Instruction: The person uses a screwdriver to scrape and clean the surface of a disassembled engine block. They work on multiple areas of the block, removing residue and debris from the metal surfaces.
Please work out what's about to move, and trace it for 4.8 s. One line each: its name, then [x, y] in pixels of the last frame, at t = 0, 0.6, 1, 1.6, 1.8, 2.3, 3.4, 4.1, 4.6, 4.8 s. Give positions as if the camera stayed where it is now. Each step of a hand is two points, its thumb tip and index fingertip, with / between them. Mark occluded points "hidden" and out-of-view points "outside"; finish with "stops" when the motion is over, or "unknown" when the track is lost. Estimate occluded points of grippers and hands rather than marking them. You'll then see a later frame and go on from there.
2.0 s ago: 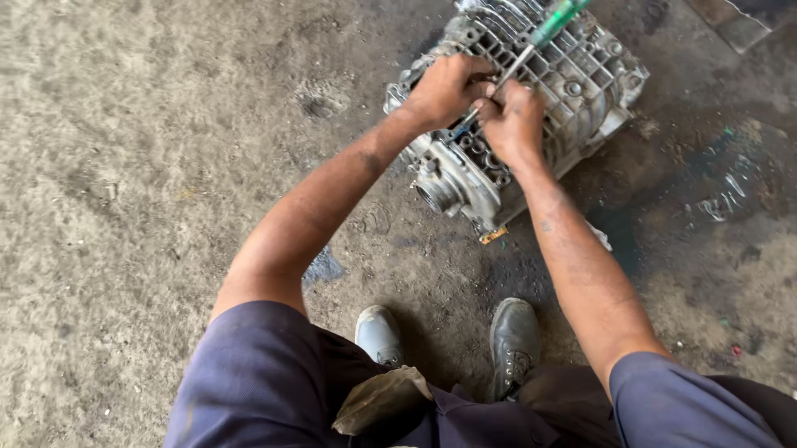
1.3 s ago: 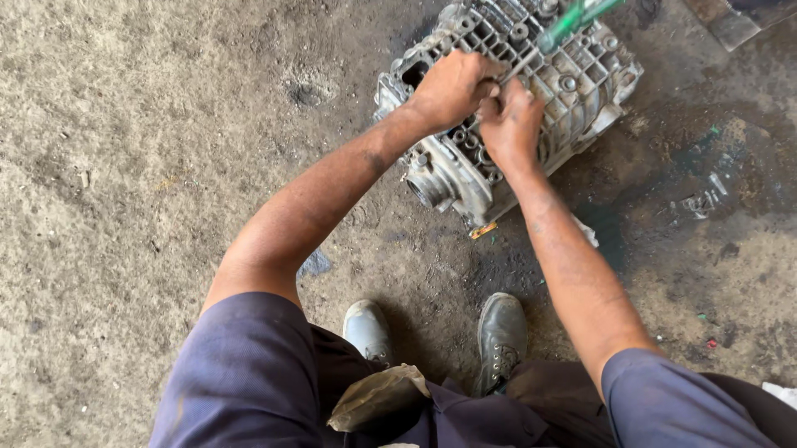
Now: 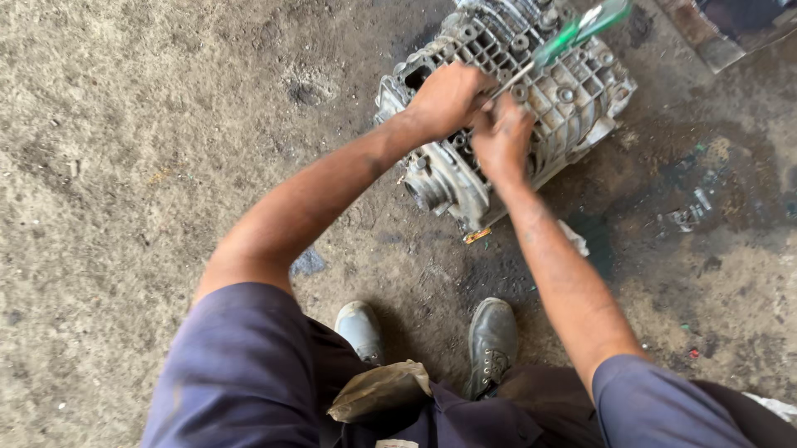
green-handled screwdriver: [526, 70] [519, 77] [515, 76] [519, 80] [529, 72] [507, 90] [457, 91] [433, 128] stops
left hand: [482, 110]/[487, 101] [485, 108]/[491, 98] [478, 101]/[476, 100] [428, 58]/[425, 55] [422, 58]/[421, 51] [499, 82]/[502, 53] [494, 95]/[493, 73] [469, 132]/[463, 108] [467, 131]/[451, 95] [469, 132]/[456, 92]
right hand: [482, 111]/[482, 104] [481, 109]/[478, 103] [472, 105]/[475, 104] [473, 102]/[474, 102] [482, 101]/[483, 100] [464, 118]/[469, 119] [512, 85]/[516, 83] [467, 138]/[480, 121] [471, 135]/[478, 138] [455, 133]/[464, 136]

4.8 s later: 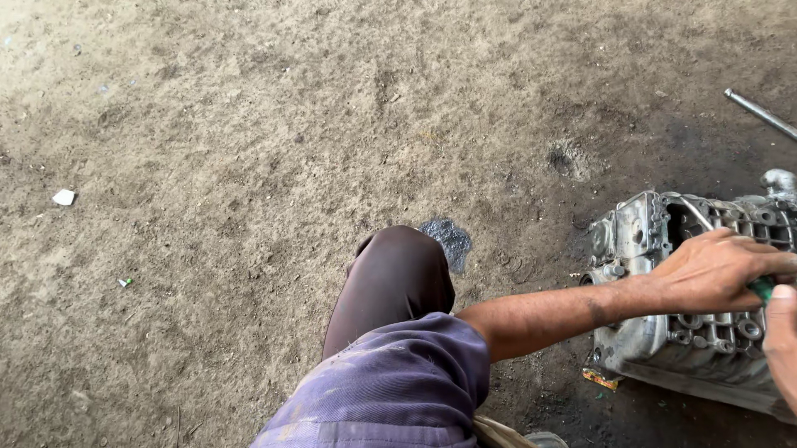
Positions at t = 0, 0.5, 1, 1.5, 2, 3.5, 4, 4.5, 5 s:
green-handled screwdriver: [740, 265] [793, 307] [786, 321] [781, 315] [777, 314] [769, 313] [763, 301] [773, 299] [776, 296]
left hand: [772, 301]/outside outside [796, 353]/outside [791, 350]/outside [789, 347]/outside [780, 335]/[794, 324] [778, 329]/[793, 319] [783, 328]/[783, 314] [788, 323]/[789, 310]
right hand: [760, 289]/[762, 298] outside outside outside [789, 335]/outside [777, 336]/[792, 340] [770, 322]/[784, 327] [770, 324]/[785, 333] [776, 315]/[791, 325]

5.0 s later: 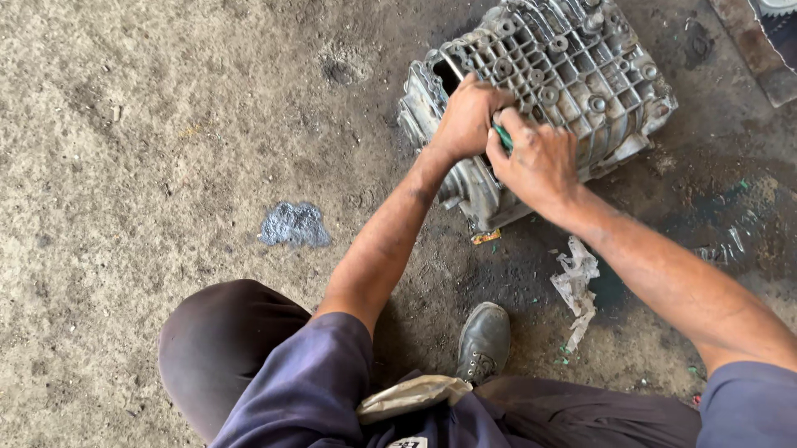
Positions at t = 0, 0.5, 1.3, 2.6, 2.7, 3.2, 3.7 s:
left hand: [508, 126]/[503, 116] [506, 121]/[501, 115] [508, 127]/[509, 112] [497, 132]/[502, 118] [497, 132]/[508, 111] [503, 126]/[514, 92] [505, 123]/[510, 83]
right hand: [493, 132]/[505, 132] [495, 130]/[504, 131] [491, 125]/[500, 118] [485, 137]/[496, 123] [485, 134]/[499, 124] [495, 131]/[507, 113] [491, 128]/[501, 110]

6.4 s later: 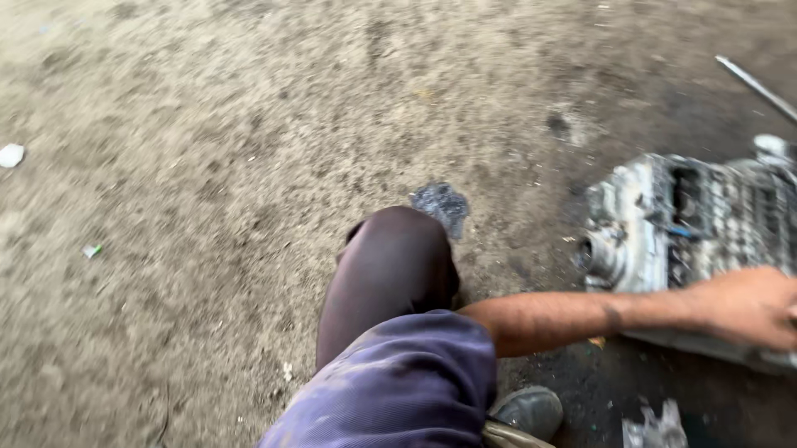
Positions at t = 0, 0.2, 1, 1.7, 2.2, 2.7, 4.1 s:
green-handled screwdriver: hidden outside outside outside outside [770, 362] [685, 290]
left hand: outside outside outside outside outside [776, 382]/outside [672, 307]/[701, 302]
right hand: [775, 266]/[767, 264] outside outside outside outside outside/[770, 405] [686, 320]/[658, 320]

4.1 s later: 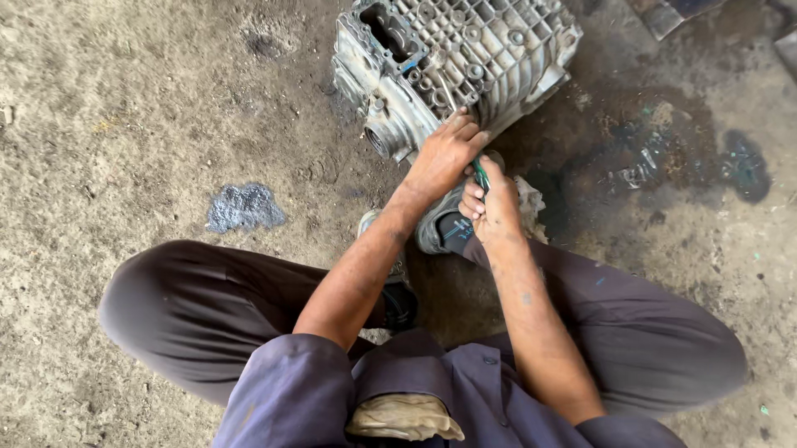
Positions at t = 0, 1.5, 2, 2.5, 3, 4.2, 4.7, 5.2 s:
left hand: [471, 157]/[483, 137] [489, 155]/[475, 148] [493, 146]/[479, 144] [492, 156]/[478, 153] [489, 153]/[476, 153] [482, 157]/[478, 151] [480, 159]/[477, 152] [475, 160]/[473, 154]

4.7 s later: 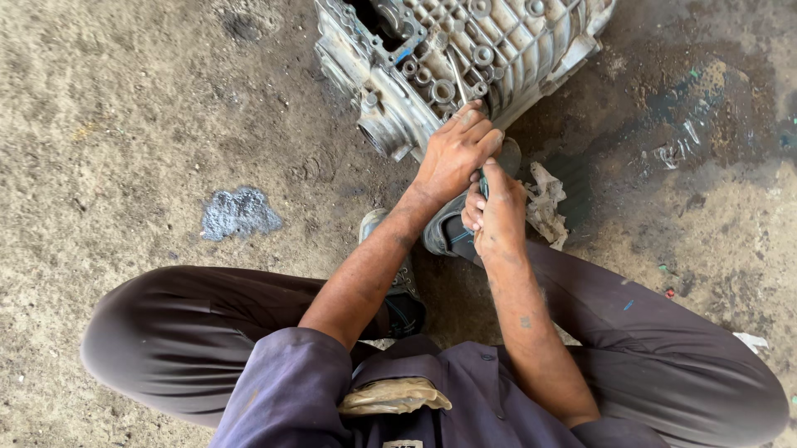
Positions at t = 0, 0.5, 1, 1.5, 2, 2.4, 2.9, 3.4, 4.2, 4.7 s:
green-handled screwdriver: [473, 134] [467, 137] [464, 134] [464, 132] [467, 145] [462, 136] [462, 138] [458, 134] outside outside
left hand: [493, 150]/[488, 142] [487, 151]/[484, 145] [484, 151]/[480, 146] [493, 143]/[481, 144] [496, 142]/[484, 139] [485, 146]/[476, 141] [479, 147]/[472, 140] [469, 146]/[472, 133] [455, 121]/[445, 61] [451, 115]/[443, 62]
right hand: [491, 159]/[476, 182] [485, 157]/[473, 181] [477, 155]/[467, 176] [476, 158]/[462, 180] [473, 155]/[458, 167] [464, 155]/[449, 173] [465, 152]/[449, 172] [465, 150]/[451, 169] outside outside

